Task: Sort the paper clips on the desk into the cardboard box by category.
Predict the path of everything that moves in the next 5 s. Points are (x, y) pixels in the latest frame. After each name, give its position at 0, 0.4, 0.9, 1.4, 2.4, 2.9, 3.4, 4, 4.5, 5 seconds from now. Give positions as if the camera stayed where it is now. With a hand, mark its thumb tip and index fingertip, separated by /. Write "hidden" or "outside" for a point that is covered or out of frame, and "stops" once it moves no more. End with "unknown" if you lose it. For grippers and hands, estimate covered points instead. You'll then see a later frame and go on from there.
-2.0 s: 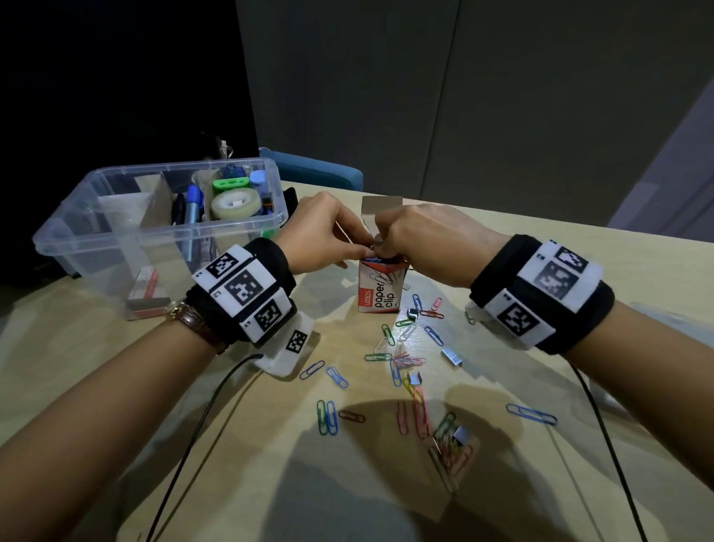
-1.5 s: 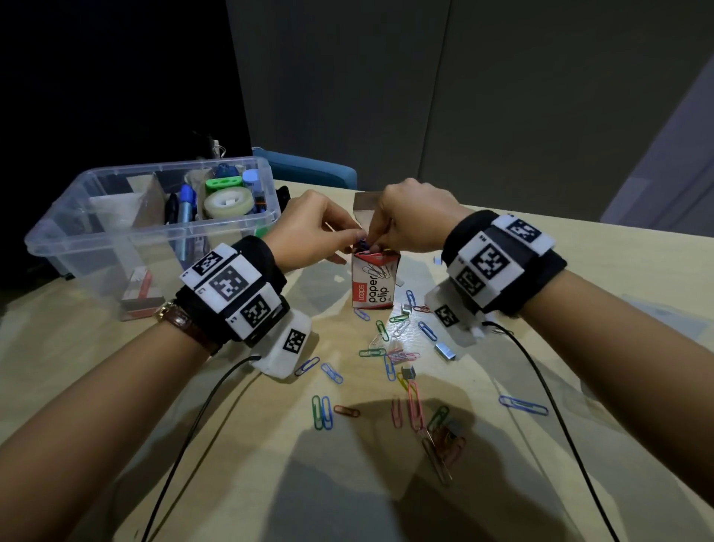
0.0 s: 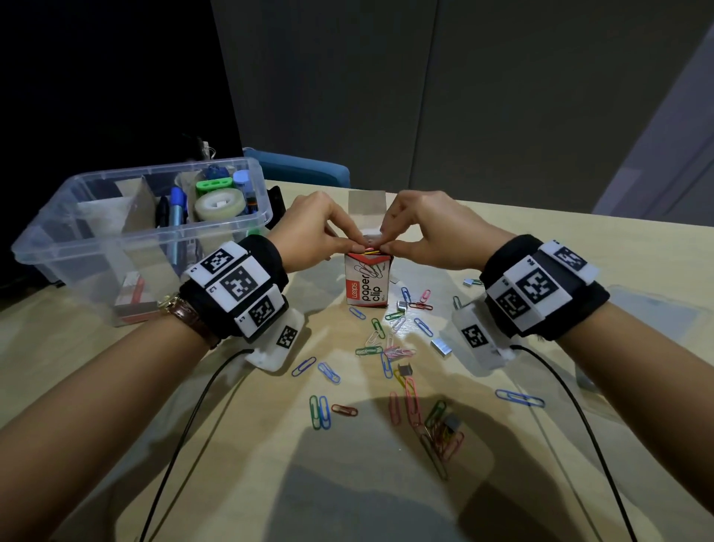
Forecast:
large blue paper clip: (520, 398) (520, 398) (520, 398) (520, 398) (490, 382) (474, 399) (476, 390) (416, 263) (364, 242) hidden
green paper clip: (456, 302) (456, 302) (456, 302) (494, 376) (480, 394) (471, 402) (471, 395) hidden hidden hidden
left hand: (365, 248)/(369, 241) (366, 230)/(365, 225) (429, 278)/(437, 275) (434, 327)/(442, 329) (441, 338)/(437, 329) (419, 295)/(416, 298) (374, 224)/(374, 221) (370, 244)/(369, 223) (363, 271)/(363, 230) (366, 273)/(359, 234)
right hand: (379, 245)/(371, 242) (389, 244)/(376, 242) (477, 279)/(455, 286) (522, 344)/(475, 365) (499, 390)/(501, 382) (480, 390)/(474, 389) (482, 391)/(479, 387) (420, 265)/(425, 271) (366, 225)/(365, 221) (376, 246)/(367, 237)

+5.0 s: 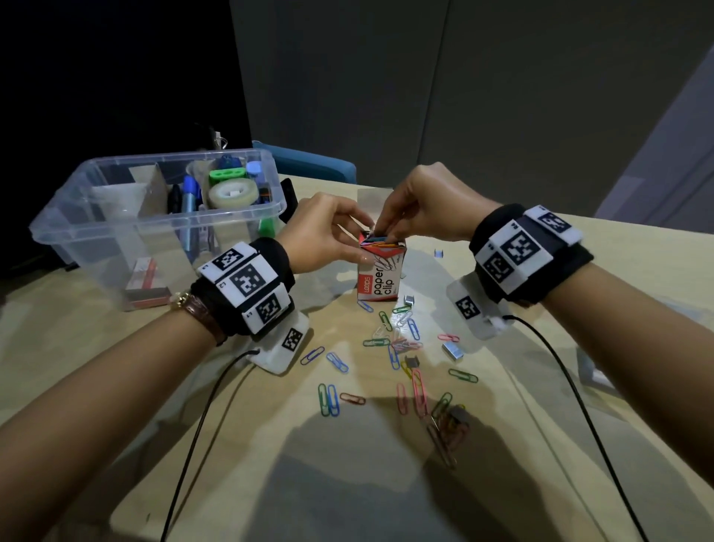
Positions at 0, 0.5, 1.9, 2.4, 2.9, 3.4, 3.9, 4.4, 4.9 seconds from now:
light blue paper clip: (337, 362) (337, 362) (387, 236) hidden hidden hidden hidden hidden hidden
left hand: (377, 266)/(371, 228) (325, 375)/(327, 333) (384, 241)/(377, 235) (390, 233)/(388, 228) (367, 233)/(375, 229) (378, 242)/(378, 232) (378, 326)/(381, 325) (395, 337)/(378, 317) (377, 325)/(373, 329)
right hand: (387, 241)/(379, 232) (410, 326)/(432, 321) (446, 311)/(457, 298) (438, 301)/(449, 286) (401, 210)/(405, 205) (379, 225)/(382, 218) (410, 314)/(392, 301) (407, 323)/(407, 313) (426, 312)/(417, 315)

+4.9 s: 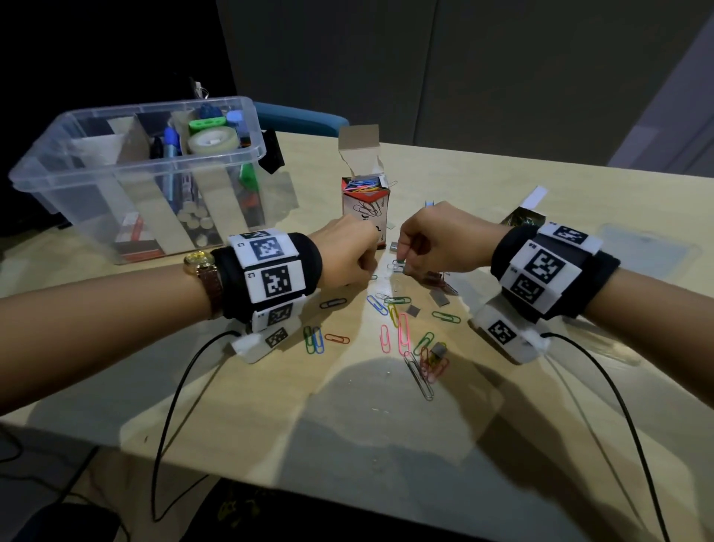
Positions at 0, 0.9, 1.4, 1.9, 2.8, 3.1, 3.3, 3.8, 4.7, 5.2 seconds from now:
large pink paper clip: (403, 333) (403, 333) (403, 333) (403, 333) (402, 337) (404, 340) (409, 349) (401, 284) hidden hidden
yellow paper clip: (393, 314) (393, 314) (393, 314) (393, 314) (396, 317) (392, 319) (373, 315) (328, 305) stops
yellow paper clip: hidden hidden hidden hidden (444, 352) (448, 353) (441, 357) (441, 277) (421, 180) (366, 183)
left hand: (363, 271)/(359, 275) (349, 180)/(347, 158) (358, 201)/(360, 177) (377, 271)/(372, 253) (386, 322)/(381, 316) (405, 352)/(413, 323) (408, 351)/(409, 335) (394, 276)/(391, 274) (379, 157)/(381, 153) (352, 183)/(362, 177)
right hand: (412, 258)/(402, 261) (369, 171)/(366, 168) (370, 173)/(367, 172) (403, 241)/(401, 227) (454, 307)/(446, 304) (453, 361)/(434, 342) (440, 364)/(432, 346) (443, 282)/(450, 280) (423, 186)/(429, 182) (371, 181)/(372, 178)

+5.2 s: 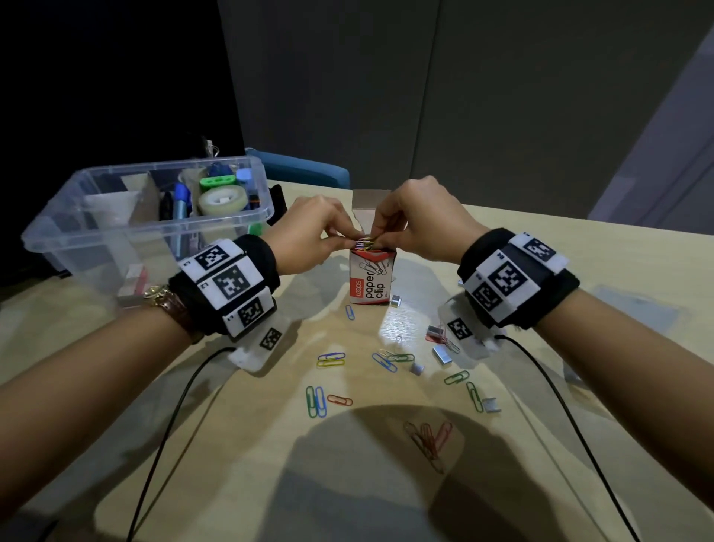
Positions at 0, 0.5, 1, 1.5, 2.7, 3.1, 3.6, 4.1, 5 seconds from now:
green paper clip: (456, 378) (456, 378) (456, 378) (456, 378) (456, 365) stops
green paper clip: (474, 397) (474, 397) (474, 397) (474, 397) (462, 374) (467, 298) (452, 259) (393, 232) hidden
blue paper clip: (384, 362) (384, 362) (384, 362) (384, 362) (398, 357) (384, 229) hidden hidden hidden
left hand: (355, 241)/(365, 235) (361, 242)/(365, 235) (365, 241)/(372, 234) (366, 233)/(377, 225) (392, 354)/(387, 350) (382, 236)/(377, 230) (376, 234)/(376, 231) (377, 228)/(372, 218) (373, 271)/(367, 227)
right hand: (374, 240)/(375, 238) (375, 243)/(369, 236) (381, 243)/(365, 240) (404, 224)/(391, 222) (464, 375)/(469, 366) (469, 306)/(465, 299) (453, 274)/(451, 267) (402, 233)/(401, 231) (389, 193)/(370, 198)

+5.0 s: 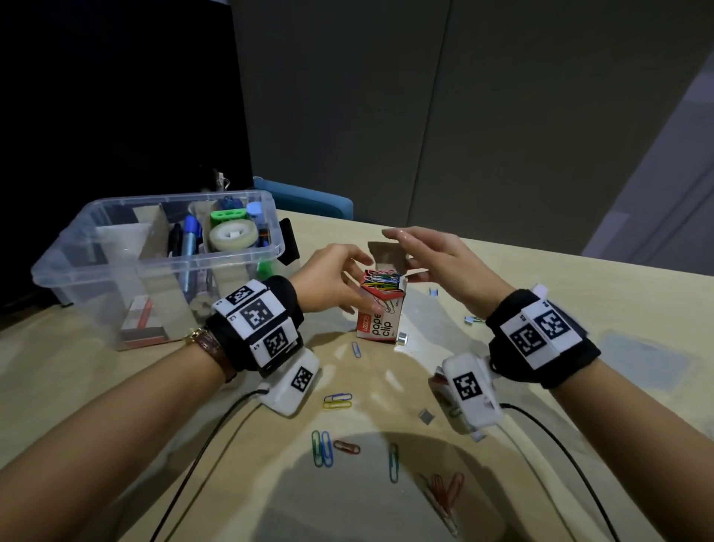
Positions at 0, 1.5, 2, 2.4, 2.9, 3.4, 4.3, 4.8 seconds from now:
left hand: (381, 310)/(375, 264) (385, 304)/(386, 282) (386, 300)/(386, 282) (392, 299)/(391, 279) (403, 300)/(388, 286) (397, 312)/(386, 288) (389, 316)/(383, 293) (388, 317)/(383, 293)
right hand: (400, 234)/(380, 237) (387, 273)/(382, 255) (390, 272)/(383, 261) (388, 283)/(384, 269) (400, 281)/(391, 271) (392, 284)/(378, 273) (395, 296)/(378, 281) (390, 310)/(374, 291)

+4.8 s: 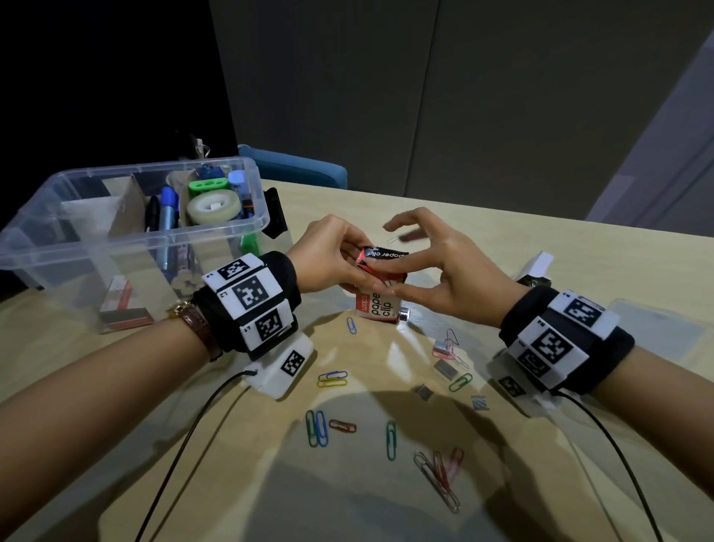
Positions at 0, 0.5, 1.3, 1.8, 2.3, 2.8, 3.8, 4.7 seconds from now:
red and white paper clip box: (380, 287) (393, 272) (412, 242) (406, 217) (249, 102) (21, 139) (70, 187) (108, 259)
left hand: (385, 291)/(379, 265) (362, 297)/(360, 294) (363, 217)/(363, 227) (386, 205)/(349, 189) (224, 62)/(193, 80) (51, 80)/(31, 138) (50, 142)/(57, 185) (103, 215)/(106, 222)
right hand: (386, 284)/(368, 263) (406, 255)/(401, 235) (441, 227)/(435, 219) (439, 213)/(436, 204) (281, 74)/(290, 78) (17, 105)/(60, 101) (105, 178)/(133, 123) (162, 176)/(176, 155)

